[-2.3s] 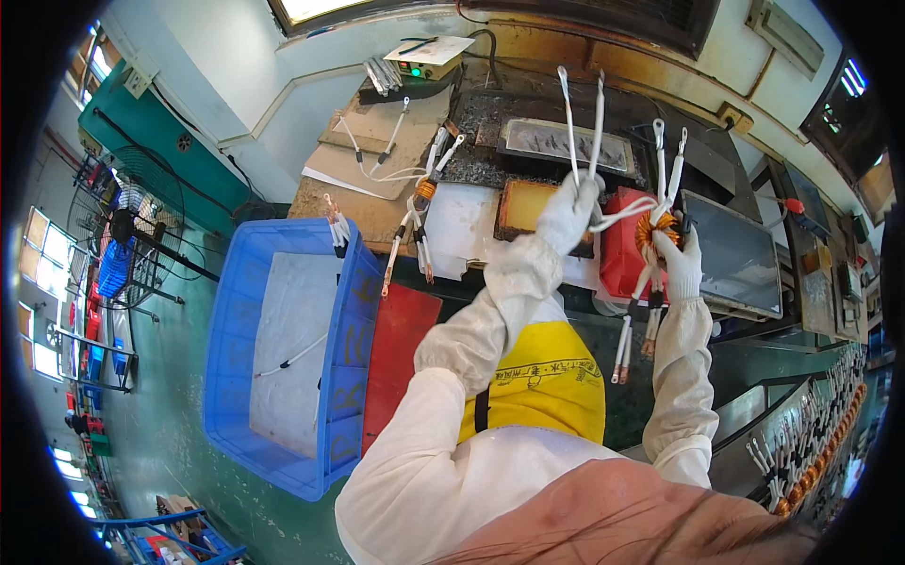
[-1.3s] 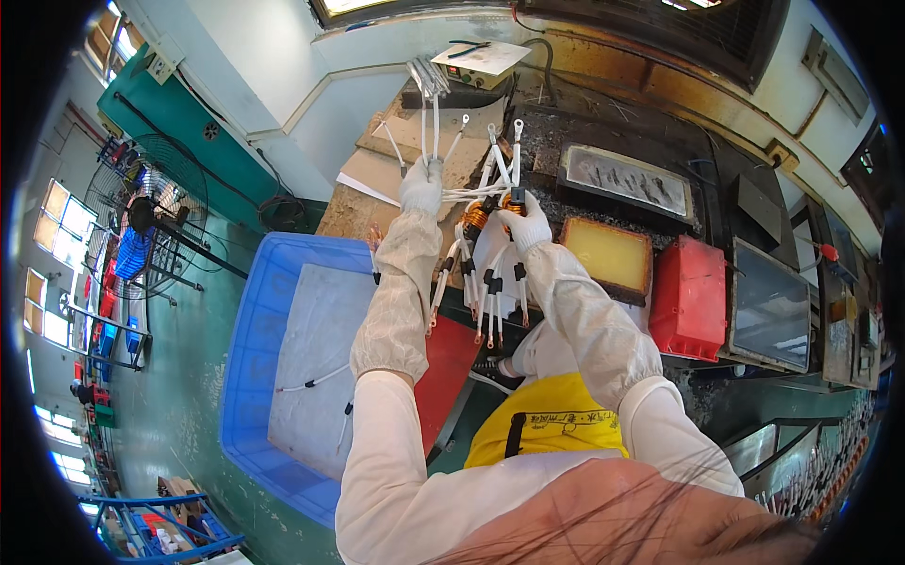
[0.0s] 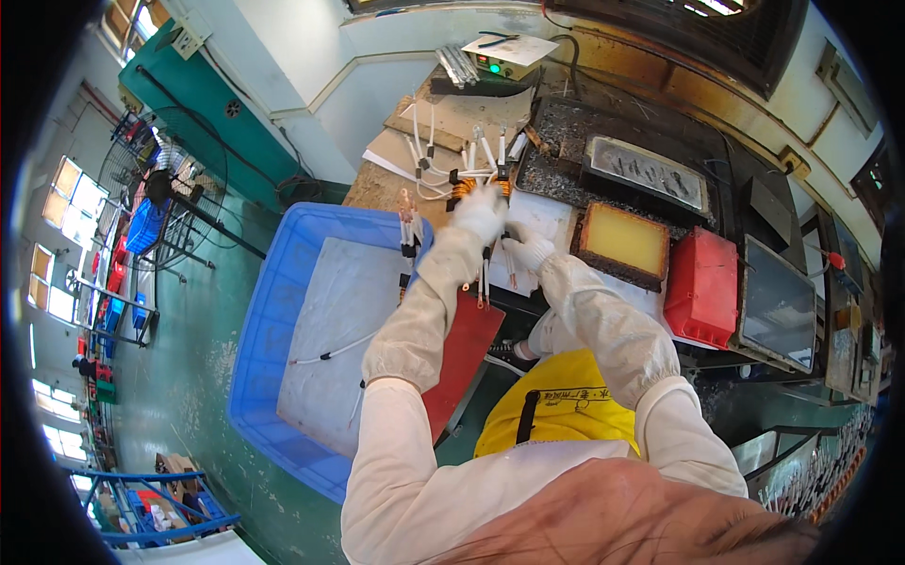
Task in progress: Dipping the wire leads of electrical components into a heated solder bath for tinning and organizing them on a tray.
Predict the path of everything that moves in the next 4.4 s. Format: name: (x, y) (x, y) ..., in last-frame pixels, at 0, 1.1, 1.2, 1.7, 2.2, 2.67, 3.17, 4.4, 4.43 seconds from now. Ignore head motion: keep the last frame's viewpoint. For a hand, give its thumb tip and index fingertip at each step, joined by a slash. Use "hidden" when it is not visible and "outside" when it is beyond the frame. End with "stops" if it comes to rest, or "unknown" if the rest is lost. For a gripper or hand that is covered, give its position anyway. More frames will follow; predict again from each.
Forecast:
copper toroidal coil with white leads: (406, 275) (406, 275) (406, 275) (406, 275) (406, 275) (413, 275) (371, 287) (650, 373) (649, 372)
left hand: (503, 205)/(497, 190) (517, 273)/(514, 242) (516, 279)/(513, 249) (379, 285)/(373, 282) (394, 309)/(396, 310) (398, 300)/(393, 301) (332, 276)/(333, 289) (603, 359)/(594, 350) (603, 358)/(593, 349)
right hand: (504, 243)/(504, 223) (588, 331)/(566, 319) (595, 336)/(572, 323) (603, 352)/(576, 342) (603, 350)/(577, 340) (595, 347)/(571, 340) (596, 353)/(566, 344) (632, 411)/(654, 371) (632, 409)/(654, 369)

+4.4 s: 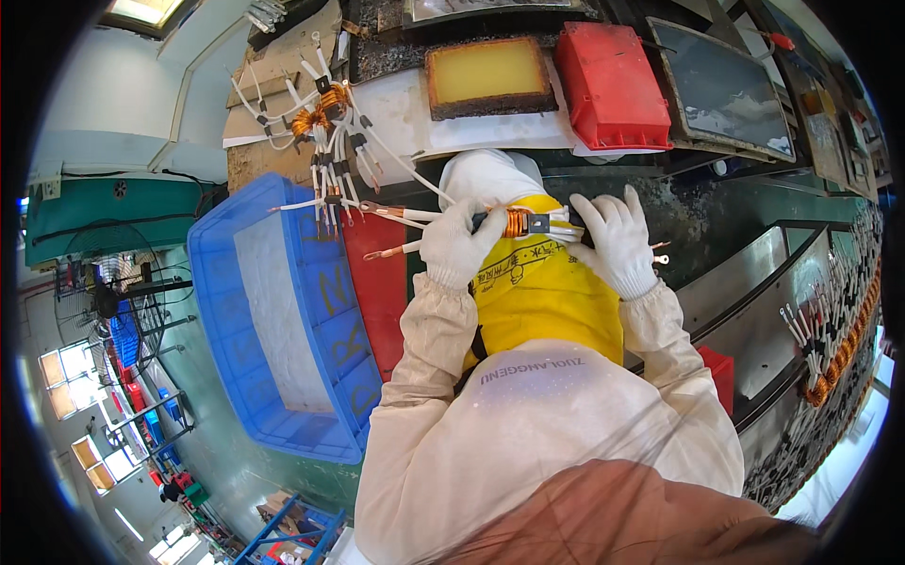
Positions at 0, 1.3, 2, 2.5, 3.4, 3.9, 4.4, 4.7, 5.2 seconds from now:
copper toroidal coil with white leads: (518, 222) (515, 228) (512, 210) (511, 211) (511, 211) (509, 216) (508, 213) (503, 211) (501, 215)
left hand: (503, 212)/(491, 206) (520, 207)/(499, 214) (478, 200)/(469, 211) (474, 202)/(469, 210) (480, 198)/(471, 208) (487, 206)/(474, 212) (488, 203)/(477, 208) (480, 198)/(472, 206) (477, 199)/(471, 206)
right hand: (577, 254)/(579, 199) (557, 236)/(547, 185) (653, 266)/(662, 226) (650, 236)/(653, 225) (661, 233)/(664, 220) (612, 224)/(612, 205) (660, 199)/(663, 186) (661, 217)/(658, 207) (624, 220)/(616, 211)

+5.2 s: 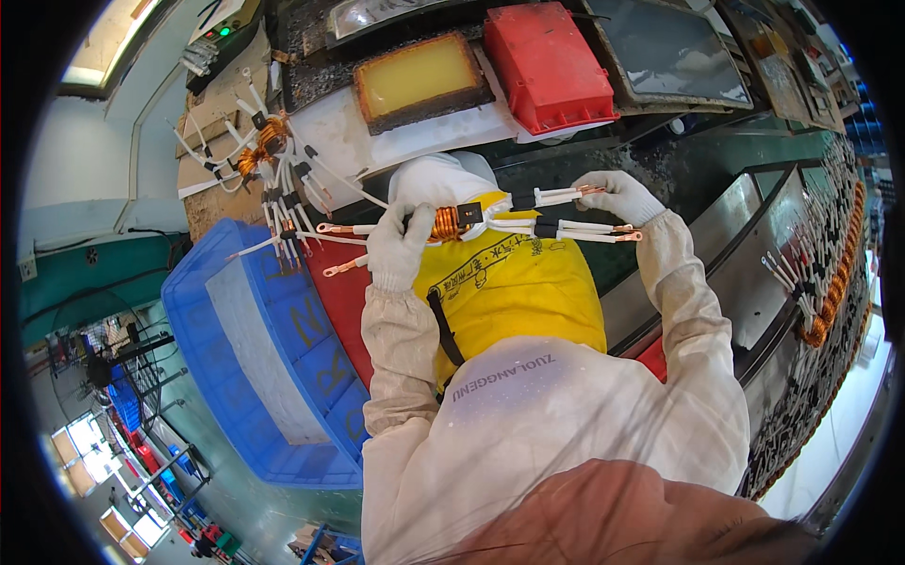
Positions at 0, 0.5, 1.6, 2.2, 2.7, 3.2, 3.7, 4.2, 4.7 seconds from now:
copper toroidal coil with white leads: (447, 222) (436, 217) (450, 231) (463, 225) (469, 220) (467, 229) (473, 223) (465, 236) (474, 217)
left hand: (426, 207)/(423, 215) (415, 199)/(415, 209) (348, 245)/(346, 221) (322, 232)/(366, 227) (281, 254)/(303, 231) (260, 245)/(279, 238) (350, 191)/(360, 173) (251, 219)/(263, 188) (238, 266)/(241, 239)
right hand: (583, 199)/(573, 192) (640, 187)/(627, 175) (463, 243)/(447, 203) (471, 241)/(458, 202) (471, 238)/(458, 200) (472, 245)/(456, 210) (474, 243)/(458, 207) (475, 247)/(456, 213) (478, 234)/(466, 194)

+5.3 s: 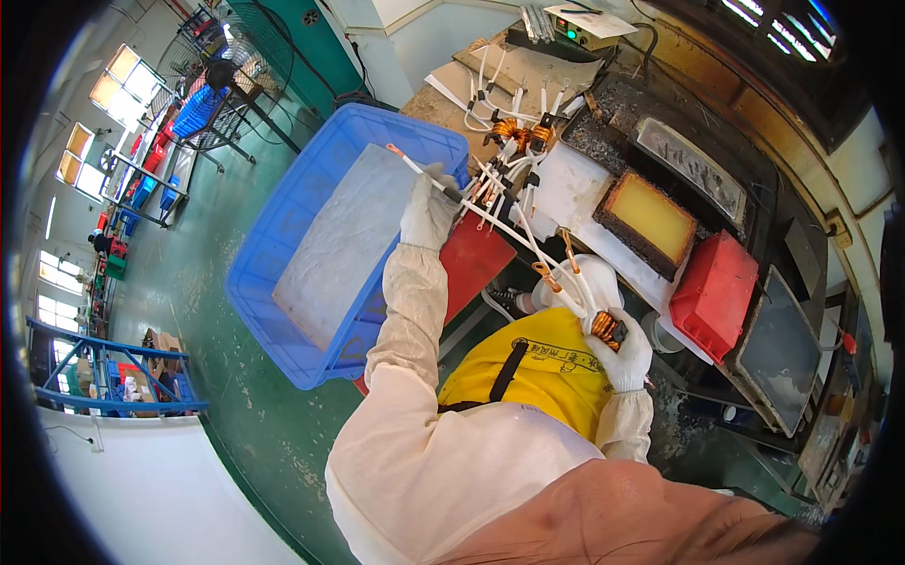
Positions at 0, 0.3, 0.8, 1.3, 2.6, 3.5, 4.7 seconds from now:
copper toroidal coil with white leads: (608, 329) (602, 331) (600, 330) (602, 330) (617, 316) (609, 321) (730, 295)
left hand: (426, 175)/(436, 166) (461, 182)/(479, 184) (467, 190)/(479, 199) (490, 205)/(495, 223) (524, 295)/(532, 306) (488, 258)/(502, 252) (667, 279)/(668, 295)
right hand: (592, 340)/(615, 312) (588, 342)/(610, 313) (586, 341)/(609, 313) (588, 341)/(610, 312) (598, 323)/(629, 304) (598, 334)/(635, 299) (723, 312)/(746, 268)

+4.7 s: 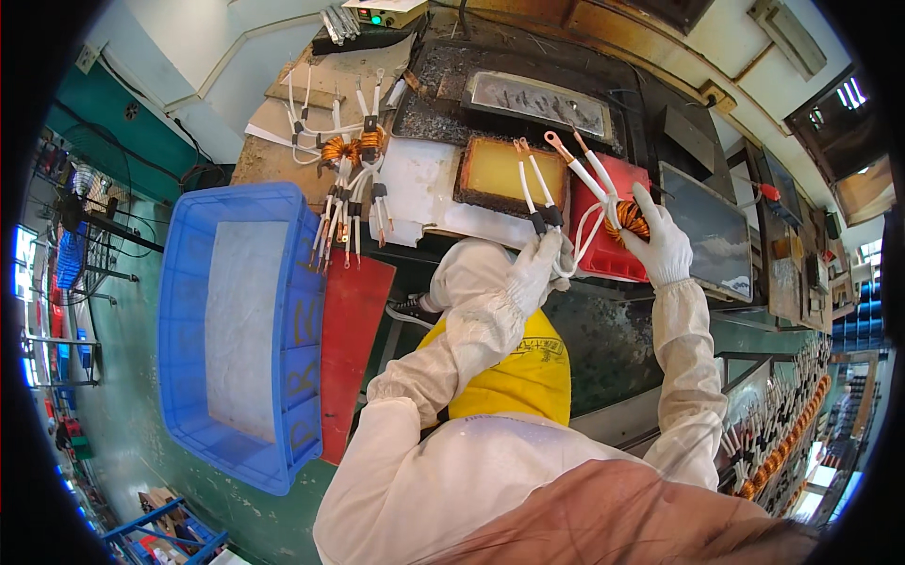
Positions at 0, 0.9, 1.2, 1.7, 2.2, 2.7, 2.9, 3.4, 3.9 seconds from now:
copper toroidal coil with white leads: (629, 219) (607, 193) (604, 192) (603, 190) (604, 191) (626, 190) (624, 170) (618, 145) (611, 138)
left hand: (555, 232)/(564, 246) (532, 219)/(541, 228) (526, 218)/(537, 225) (524, 217)/(537, 225) (529, 218)/(541, 226) (542, 184)/(552, 195) (554, 159)/(563, 174) (556, 137)/(563, 148) (548, 136)/(555, 147)
right hand: (629, 235)/(636, 185) (612, 203)/(591, 162) (610, 202)/(587, 164) (609, 198)/(585, 163) (610, 202)/(588, 164) (624, 202)/(630, 154) (621, 178)/(628, 135) (610, 141)/(620, 108) (603, 137)/(604, 107)

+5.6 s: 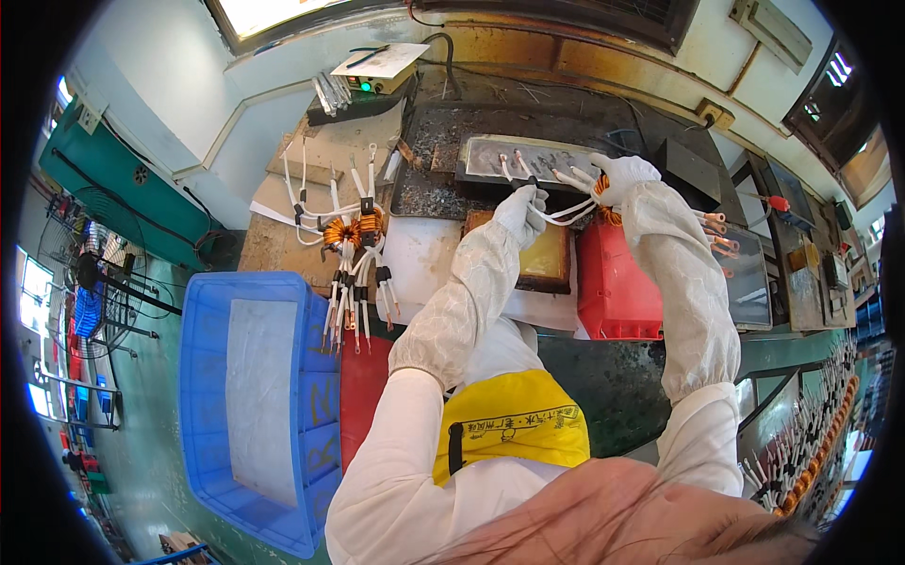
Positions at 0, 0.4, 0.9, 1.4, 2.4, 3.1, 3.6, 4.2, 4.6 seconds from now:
copper toroidal coil with white leads: (605, 191) (605, 190) (604, 191) (604, 190) (603, 191) (602, 193) (603, 192) (610, 199) (637, 221)
left hand: (531, 184)/(540, 192) (531, 187)/(541, 194) (532, 187)/(541, 193) (532, 187)/(542, 194) (532, 188)/(542, 195) (536, 192)/(545, 200) (542, 199)/(551, 207) (547, 196)/(555, 209) (584, 208)/(588, 224)
right hand: (601, 194)/(596, 158) (601, 194)/(594, 159) (603, 195)/(595, 159) (602, 195)/(595, 159) (603, 195)/(594, 158) (601, 191)/(597, 159) (601, 189)/(599, 159) (606, 199)/(612, 161) (627, 233)/(658, 200)

